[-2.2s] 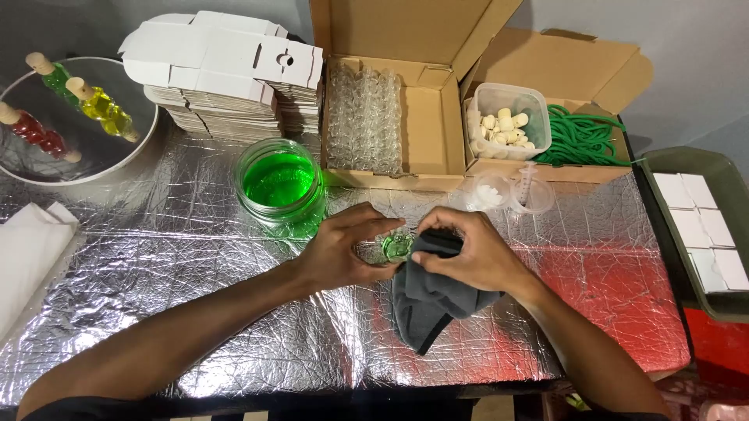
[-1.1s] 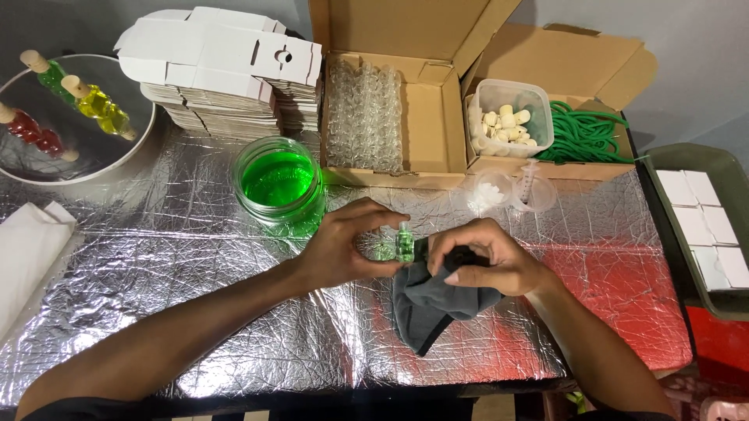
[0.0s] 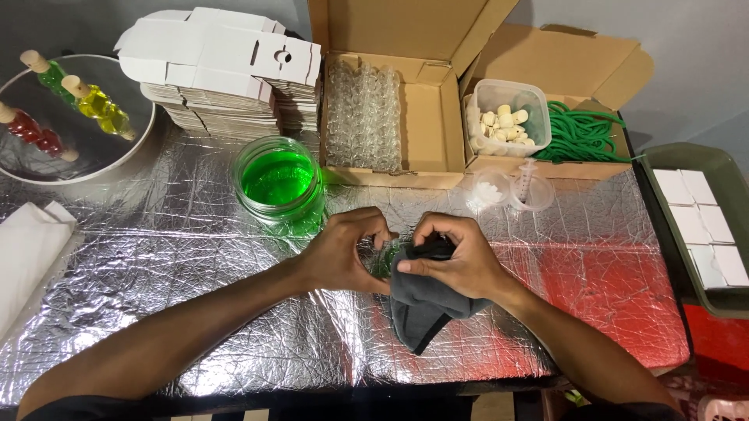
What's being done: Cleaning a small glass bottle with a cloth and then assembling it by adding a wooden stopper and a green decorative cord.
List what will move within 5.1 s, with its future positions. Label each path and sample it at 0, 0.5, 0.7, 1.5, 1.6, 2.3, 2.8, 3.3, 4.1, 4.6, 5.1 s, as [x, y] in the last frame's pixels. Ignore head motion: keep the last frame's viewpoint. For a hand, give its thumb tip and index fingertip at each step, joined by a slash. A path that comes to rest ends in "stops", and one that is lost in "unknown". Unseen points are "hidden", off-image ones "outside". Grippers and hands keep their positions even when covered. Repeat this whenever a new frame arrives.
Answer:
small glass bottle of green liquid: [386, 257] [377, 262] [381, 260] [398, 239] [399, 243] [406, 252] [401, 240] [386, 258] [388, 253] [394, 249] [400, 245]
dark grey cloth: [428, 295] [424, 297] [428, 296] [438, 282] [438, 281] [435, 292] [431, 292] [426, 294] [427, 291] [424, 295] [430, 289]
left hand: [401, 286]/[383, 248] [402, 293]/[388, 255] [402, 293]/[384, 254] [397, 262]/[400, 212] [397, 265]/[403, 216] [403, 271]/[412, 223] [401, 260]/[402, 215] [408, 287]/[404, 242] [409, 282]/[403, 233] [406, 279]/[406, 234] [399, 266]/[399, 220]
right hand: [402, 269]/[419, 255] [386, 281]/[405, 256] [396, 281]/[406, 239] [441, 216]/[429, 217] [434, 219]/[429, 219] [432, 236]/[416, 228] [423, 254]/[424, 236] [401, 264]/[415, 247] [408, 248]/[429, 241] [403, 255]/[424, 248] [423, 227]/[434, 222]

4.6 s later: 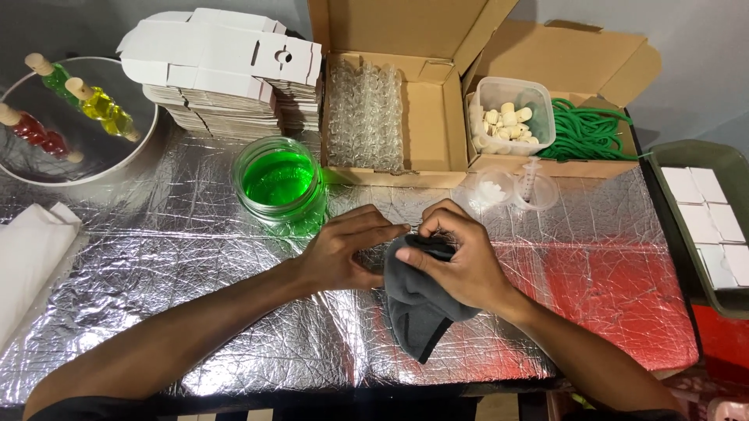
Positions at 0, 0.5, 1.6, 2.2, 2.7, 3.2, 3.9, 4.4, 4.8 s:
small glass bottle of green liquid: [393, 248] [399, 244] [393, 246] [393, 242] [396, 234] [391, 238] [401, 237] [381, 260] [391, 258]
left hand: [406, 279]/[405, 233] [398, 265]/[398, 219] [405, 267]/[399, 224] [401, 262]/[392, 221] [401, 254]/[391, 213] [404, 262]/[390, 219] [397, 254]/[399, 214] [407, 286]/[403, 239] [407, 288]/[402, 235]
right hand: [403, 254]/[424, 247] [423, 226]/[434, 220] [411, 249]/[399, 238] [415, 253]/[402, 247] [449, 232]/[440, 225] [415, 252]/[400, 245] [434, 250]/[428, 243] [403, 251]/[413, 227] [411, 236]/[415, 216]

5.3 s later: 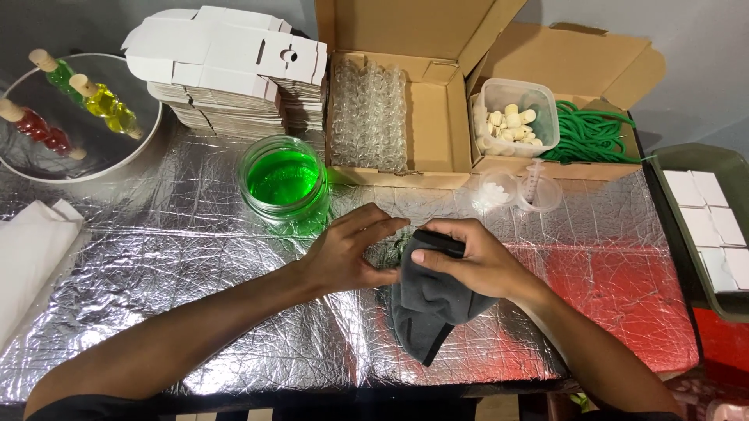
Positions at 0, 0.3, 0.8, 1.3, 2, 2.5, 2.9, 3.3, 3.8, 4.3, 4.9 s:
small glass bottle of green liquid: [399, 249] [419, 237] [410, 252] [406, 242] [412, 256] [412, 249] [407, 243] [408, 238] [407, 255] stops
left hand: [408, 272]/[406, 226] [390, 249]/[415, 202] [391, 238]/[409, 236] [383, 226]/[404, 223] [368, 249]/[404, 244] [377, 247]/[401, 249] [389, 239]/[394, 240] [393, 249]/[389, 247] [396, 260]/[396, 257] [386, 245]/[378, 266] [388, 241]/[369, 267]
right hand: [415, 261]/[410, 252] [431, 247]/[423, 247] [423, 258]/[430, 267] [427, 252]/[434, 236] [425, 258]/[441, 249] [432, 244]/[450, 235] [420, 247]/[436, 239] [423, 239]/[430, 235] [429, 246]/[442, 240] [417, 263]/[437, 252] [419, 261]/[431, 256]

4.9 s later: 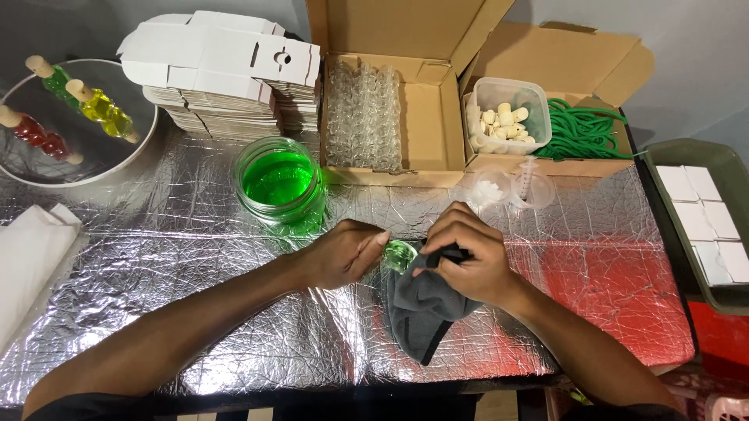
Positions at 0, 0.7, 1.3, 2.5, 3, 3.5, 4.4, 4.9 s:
small glass bottle of green liquid: [399, 255] [400, 249] [383, 218] [382, 223] [383, 221] [397, 230] hidden hidden
dark grey cloth: [424, 301] [423, 298] [431, 288] [412, 289] [413, 287] [423, 266] [412, 292] [414, 294]
left hand: [383, 239]/[365, 265] [385, 242]/[376, 264] [363, 203]/[362, 252] [379, 207]/[360, 260] [376, 202]/[364, 255] [376, 215]/[369, 255] [390, 243]/[395, 250] [396, 257]/[401, 255]
right hand: [414, 258]/[426, 253] [415, 248]/[432, 247] [423, 236]/[444, 238] [406, 254]/[402, 231] [420, 235]/[400, 227] [457, 210]/[443, 202] [397, 276]/[413, 223] [403, 276]/[403, 243]

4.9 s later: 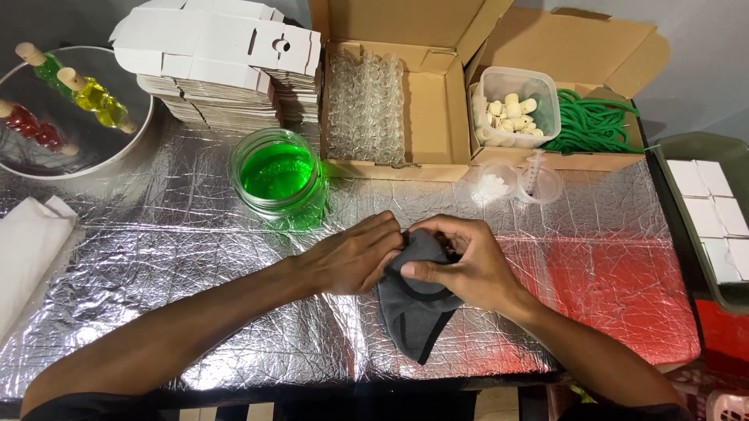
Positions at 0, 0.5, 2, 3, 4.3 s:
small glass bottle of green liquid: hidden [407, 274] [403, 265] [403, 258] [397, 256]
dark grey cloth: [415, 294] [434, 279] [425, 289] [421, 284] [413, 287]
left hand: [397, 254]/[403, 252] [395, 260]/[396, 264] [394, 261]/[389, 259] [389, 243]/[393, 249] [395, 241]/[392, 245]
right hand: [405, 275]/[405, 240] [428, 229]/[426, 222] [420, 261]/[418, 243] [424, 239]/[425, 262] [412, 242]/[423, 265]

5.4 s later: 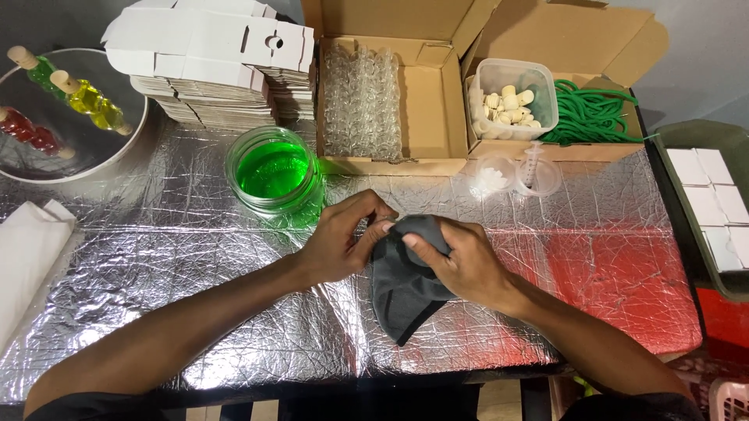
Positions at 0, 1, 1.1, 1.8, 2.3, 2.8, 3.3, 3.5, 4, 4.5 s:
small glass bottle of green liquid: hidden [393, 239] [394, 235] [401, 242] [405, 246] [396, 219] [397, 215] [400, 215] [397, 216] [409, 216]
dark grey cloth: [410, 278] [413, 279] [417, 278] [416, 290] [455, 268] [610, 271] [626, 269] stops
left hand: [393, 221]/[393, 221] [394, 238]/[391, 238] [391, 236]/[392, 233] [395, 242]/[395, 248] [388, 231]/[396, 232] [378, 210]/[397, 206] [370, 219]/[406, 210] [375, 218]/[412, 203] [398, 211]/[400, 204] [404, 215]/[410, 197]
right hand: [407, 236]/[414, 244] [410, 247]/[405, 239] [414, 239]/[404, 235] [403, 267]/[410, 260] [444, 218]/[465, 244] [588, 221]/[615, 244] [663, 122]/[646, 121] [543, 173]/[509, 157] [404, 245]/[413, 199] [412, 236]/[411, 217]

